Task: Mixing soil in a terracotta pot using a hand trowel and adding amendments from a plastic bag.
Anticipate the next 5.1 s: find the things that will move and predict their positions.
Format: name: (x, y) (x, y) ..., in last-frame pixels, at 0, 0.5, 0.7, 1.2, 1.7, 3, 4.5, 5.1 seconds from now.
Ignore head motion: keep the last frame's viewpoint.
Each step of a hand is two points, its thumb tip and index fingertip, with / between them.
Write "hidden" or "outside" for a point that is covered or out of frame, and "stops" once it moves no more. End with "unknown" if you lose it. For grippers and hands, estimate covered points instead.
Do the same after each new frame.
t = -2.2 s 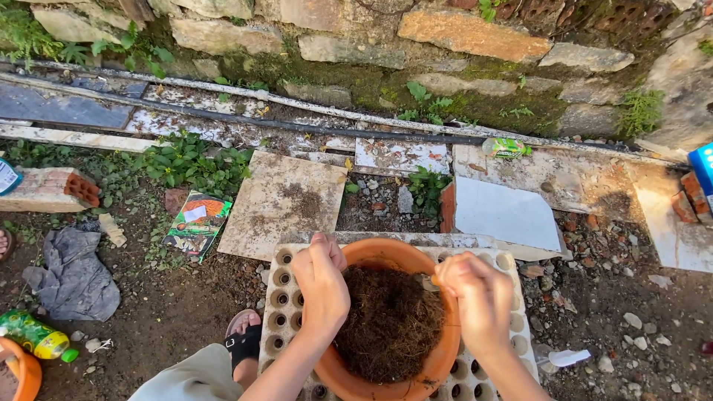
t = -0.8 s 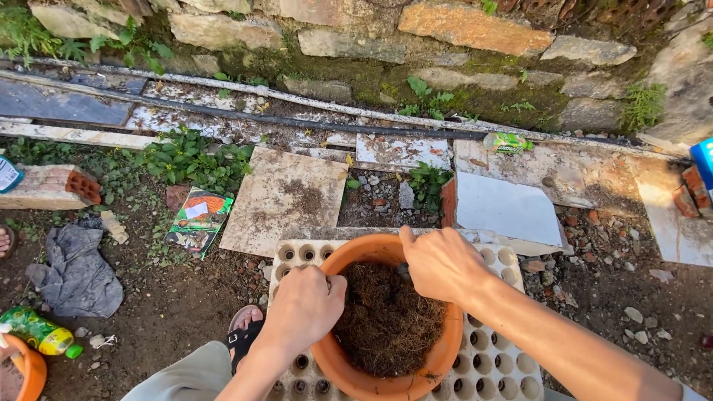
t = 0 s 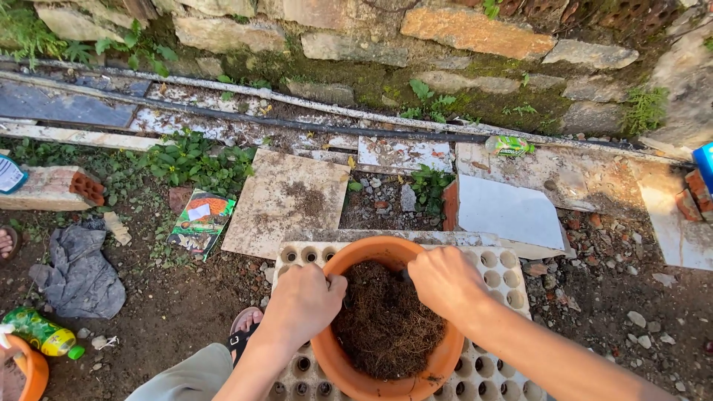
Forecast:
small square-bladed spade with wooden handle: (334, 287) (334, 282) (335, 281) (336, 286) (334, 287) (342, 275) (332, 295) (343, 288)
small pointed trowel with wooden handle: (407, 274) (403, 278) (402, 278) (400, 283) (400, 286) (432, 275) (392, 283) (416, 299)
left hand: (339, 279)/(317, 311) (339, 282)/(320, 305) (339, 282)/(321, 307) (341, 285)/(319, 311) (341, 281)/(314, 314) (325, 275)/(312, 314) (318, 294)/(300, 326) (332, 288)/(313, 317)
right hand: (440, 263)/(441, 279) (443, 276)/(435, 295) (440, 275)/(435, 297) (444, 285)/(434, 305) (452, 291)/(439, 314) (442, 288)/(456, 280) (411, 290)/(410, 285) (449, 304)/(432, 298)

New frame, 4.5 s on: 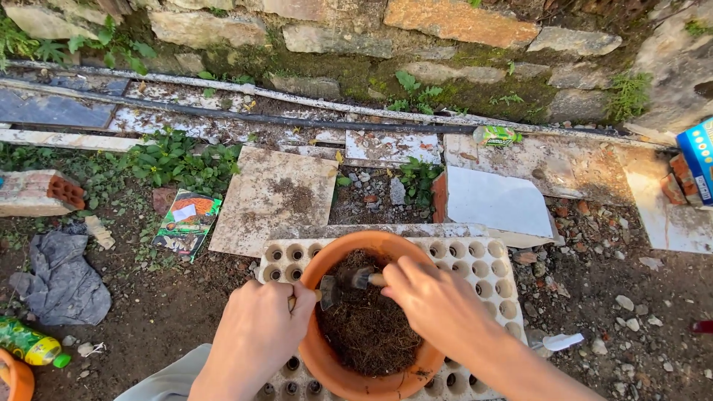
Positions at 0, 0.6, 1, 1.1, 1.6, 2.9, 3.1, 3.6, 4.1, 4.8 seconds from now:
small square-bladed spade with wooden handle: (316, 295) (328, 287) (330, 288) (329, 287) (342, 304) (305, 287) (303, 289) (310, 293) stops
small pointed trowel with wooden handle: (378, 280) (403, 295) (401, 292) (400, 308) (413, 297) (356, 310) (380, 303) (380, 307) stops
left hand: (302, 295)/(283, 328) (317, 288)/(299, 318) (316, 289)/(298, 319) (317, 288)/(299, 317) (333, 301)/(312, 328) (289, 282)/(271, 319) (288, 284)/(267, 321) (292, 290)/(265, 322) (305, 293)/(280, 326) (294, 294)/(278, 325)
right hand: (397, 287)/(397, 281) (437, 299)/(419, 294) (425, 302)/(412, 294) (428, 330)/(412, 312) (426, 317)/(429, 299) (376, 322)/(374, 317) (407, 310)/(394, 314) (402, 317)/(393, 314) (404, 323)/(385, 314) (399, 321)/(385, 313)

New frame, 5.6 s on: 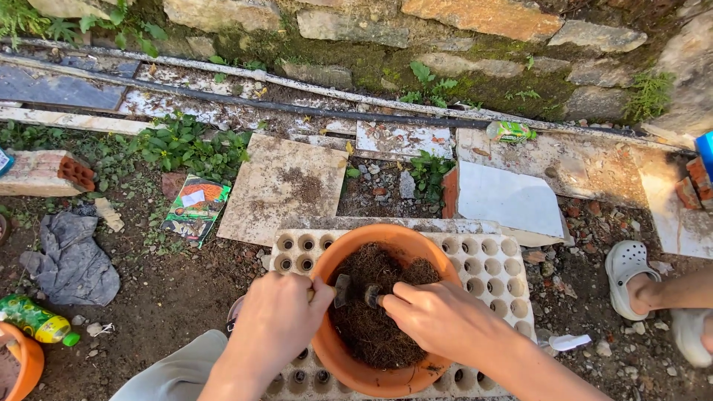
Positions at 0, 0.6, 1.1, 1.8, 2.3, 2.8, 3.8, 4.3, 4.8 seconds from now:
small square-bladed spade with wooden handle: (334, 292) (335, 293) (334, 292) (358, 301) (333, 279) (356, 296) (391, 329) (379, 325) (375, 323)
small pointed trowel with wooden handle: (380, 300) (381, 299) (420, 284) (450, 295) (418, 338) (463, 306) (449, 285) (457, 335) (437, 336)
left hand: (321, 287)/(303, 312) (320, 286)/(302, 309) (319, 286)/(301, 311) (342, 287)/(324, 320) (313, 268)/(301, 302) (346, 273)/(309, 312) (382, 312)/(360, 346) (381, 311)/(365, 338) (384, 307)/(362, 340)
right hand: (403, 308)/(402, 315) (411, 304)/(410, 316) (434, 298)/(434, 296) (456, 308)/(475, 311) (428, 349)/(434, 343) (476, 315)/(481, 323) (458, 305)/(458, 291) (470, 349)/(469, 350) (453, 329)/(470, 361)

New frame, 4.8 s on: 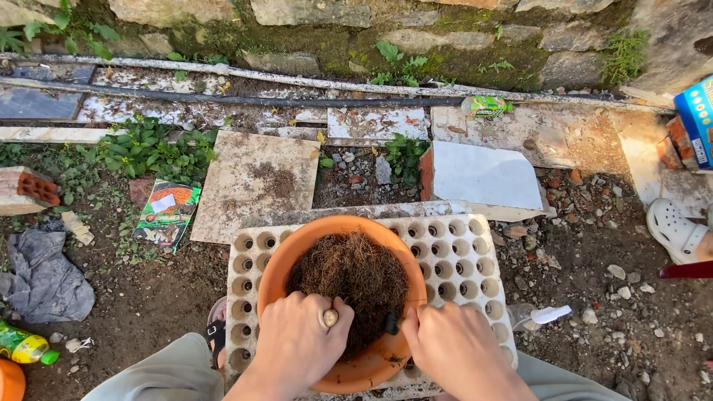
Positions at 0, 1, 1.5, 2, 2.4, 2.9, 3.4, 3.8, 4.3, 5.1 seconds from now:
small square-bladed spade with wooden handle: (329, 317) (295, 292) (266, 315) (314, 314) (291, 281) (286, 275) (352, 311) (296, 315) (261, 313) (266, 289)
small pointed trowel with wooden handle: (397, 324) (385, 305) (426, 311) (394, 287) (387, 276) (415, 297) (394, 334) (422, 302) (408, 303) hidden
left hand: (337, 299)/(317, 335) (286, 283)/(265, 327) (259, 309)/(234, 337) (306, 302)/(300, 338) (271, 277)/(248, 326) (276, 272)/(279, 309) (346, 308)/(325, 340) (293, 304)/(274, 342) (273, 303)/(254, 334) (275, 282)/(255, 311)
right hand: (412, 315)/(431, 346) (413, 298)/(420, 326) (457, 305)/(476, 333) (425, 290)/(436, 318) (408, 292)/(431, 309) (445, 297)/(459, 317) (415, 342)/(424, 351) (435, 307)/(450, 338) (408, 300)/(430, 322) (414, 292)/(427, 321)

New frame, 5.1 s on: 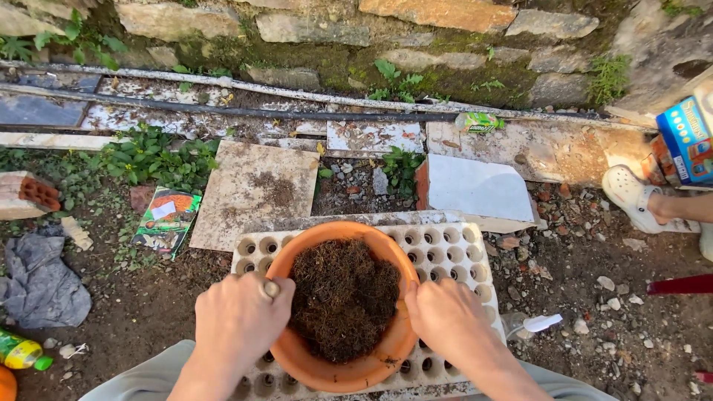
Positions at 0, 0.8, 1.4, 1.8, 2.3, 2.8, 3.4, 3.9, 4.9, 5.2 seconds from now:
small square-bladed spade with wooden handle: (271, 290) (262, 288) (291, 278) (303, 277) (302, 278) (293, 275) (301, 278) (303, 278) (308, 283) (308, 281)
small pointed trowel with wooden handle: hidden (402, 294) (363, 306) (389, 274) (386, 284) (370, 283) (379, 285) (387, 282) (386, 282) (395, 285)
left hand: (280, 283)/(260, 311) (261, 276)/(236, 319) (279, 272)/(263, 318) (294, 277)/(279, 312) (292, 275)/(281, 312) (285, 272)/(280, 299) (292, 275)/(284, 305) (294, 277)/(283, 311) (308, 277)/(288, 316) (305, 275)/(290, 309)
right hand: (411, 294)/(424, 322) (427, 274)/(434, 317) (384, 325)/(392, 308) (416, 296)/(426, 291) (412, 303)/(419, 300) (394, 303)/(403, 296) (408, 304)/(413, 298) (416, 303)/(424, 303) (412, 305)/(417, 305) (418, 303)/(420, 299)

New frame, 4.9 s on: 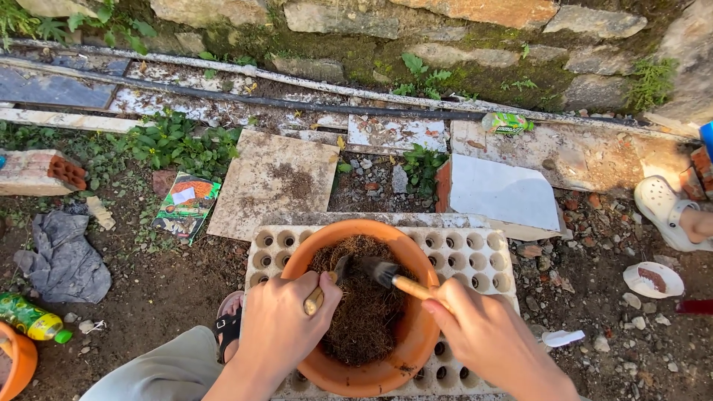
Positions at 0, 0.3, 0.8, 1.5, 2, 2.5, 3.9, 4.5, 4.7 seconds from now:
small square-bladed spade with wooden handle: (328, 282) (327, 279) (326, 280) (325, 279) (335, 278) (330, 276) (335, 279) (315, 268) (317, 272)
small pointed trowel with wooden handle: (407, 285) (415, 289) (422, 281) (408, 281) (422, 276) (419, 271) (408, 284) (426, 275) (418, 274)
left hand: (328, 275)/(306, 314) (325, 273)/(308, 306) (323, 273)/(308, 305) (317, 274)/(304, 316) (332, 269)/(319, 303) (327, 268)/(314, 299) (331, 273)/(318, 304) (302, 258)/(287, 298) (301, 265)/(279, 292)
right hand: (433, 311)/(439, 312) (440, 310)/(442, 306) (445, 303)/(453, 303) (431, 304)/(440, 299) (447, 295)/(460, 296) (441, 293)/(455, 297) (432, 302)/(442, 299) (462, 266)/(439, 269) (458, 265)/(436, 270)

